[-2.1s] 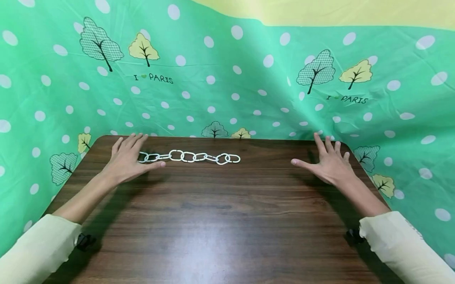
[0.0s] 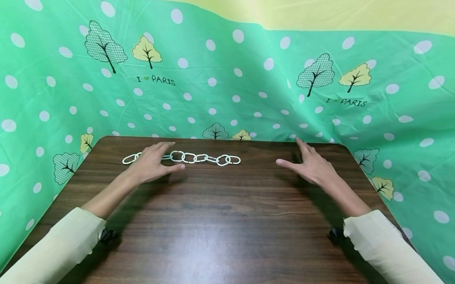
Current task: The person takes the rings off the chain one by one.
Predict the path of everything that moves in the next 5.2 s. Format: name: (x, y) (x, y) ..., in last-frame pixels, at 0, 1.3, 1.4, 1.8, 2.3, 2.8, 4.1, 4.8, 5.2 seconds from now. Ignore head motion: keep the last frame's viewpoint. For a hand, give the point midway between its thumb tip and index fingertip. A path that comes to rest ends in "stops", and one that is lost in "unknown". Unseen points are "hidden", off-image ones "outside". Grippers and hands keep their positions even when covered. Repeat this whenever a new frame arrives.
left hand: (184, 154) (193, 159) (193, 160) (197, 160) (200, 161) (202, 161) (211, 163) (215, 159) (219, 159)
right hand: (297, 148) (288, 153) (287, 153) (284, 153) (282, 154) (279, 154) (274, 157) (270, 158) (267, 161)

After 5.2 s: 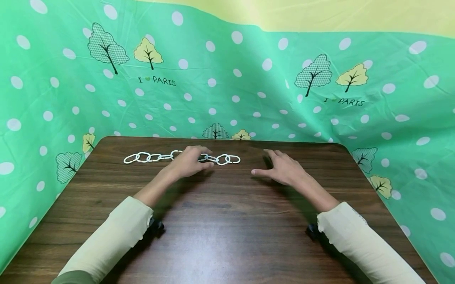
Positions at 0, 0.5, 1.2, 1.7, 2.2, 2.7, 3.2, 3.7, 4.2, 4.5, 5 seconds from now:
left hand: (219, 159) (224, 161) (227, 162) (232, 161) (233, 164) (234, 165) (234, 167) (231, 164) stops
right hand: (266, 160) (265, 162) (261, 167) (256, 167) (252, 168) (246, 162) (245, 161) (245, 163) stops

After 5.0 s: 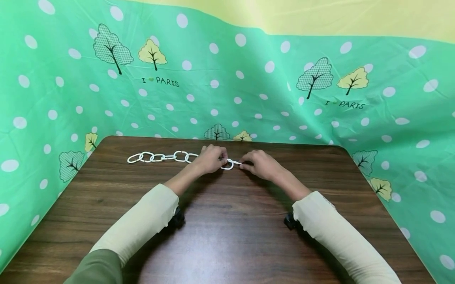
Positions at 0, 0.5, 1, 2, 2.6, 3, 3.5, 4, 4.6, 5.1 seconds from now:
white oval plastic ring: (235, 163) (237, 163) (236, 164) (235, 162) (235, 163) (238, 162) (247, 166) (257, 167) (270, 166) (282, 167)
right hand: (247, 166) (247, 165) (244, 162) (241, 158) (242, 158) (245, 158) (255, 162) (266, 163) (280, 162) (293, 162)

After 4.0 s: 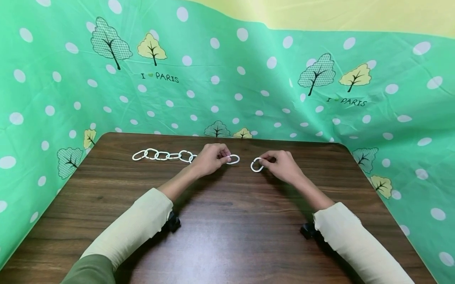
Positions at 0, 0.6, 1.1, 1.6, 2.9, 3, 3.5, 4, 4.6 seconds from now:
white oval plastic ring: (257, 165) (270, 164) (283, 164) (293, 165) (312, 164) stops
right hand: (267, 160) (281, 160) (293, 160) (304, 162) (320, 158) (321, 158) (317, 156) (310, 154) (294, 156)

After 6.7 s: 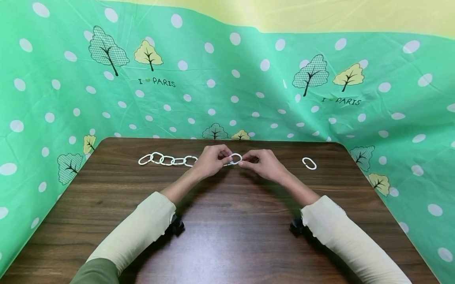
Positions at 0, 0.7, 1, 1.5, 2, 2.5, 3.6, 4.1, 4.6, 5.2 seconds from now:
white oval plastic ring: (235, 159) (235, 159) (234, 159) (235, 159) (236, 159) (237, 160) (235, 160) (235, 160) (236, 160) (246, 160)
right hand: (247, 163) (246, 160) (246, 160) (246, 159) (247, 158) (246, 158) (244, 157) (244, 157) (247, 157) (256, 157)

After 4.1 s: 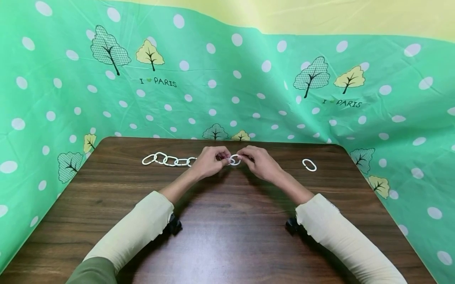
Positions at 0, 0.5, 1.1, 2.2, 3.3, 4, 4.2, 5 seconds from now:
white oval plastic ring: (235, 160) (237, 161) (247, 161) (268, 166) (287, 166) (294, 167) (296, 168) (303, 165)
right hand: (244, 158) (247, 157) (257, 157) (276, 160) (295, 160) (302, 163) (304, 163) (311, 162)

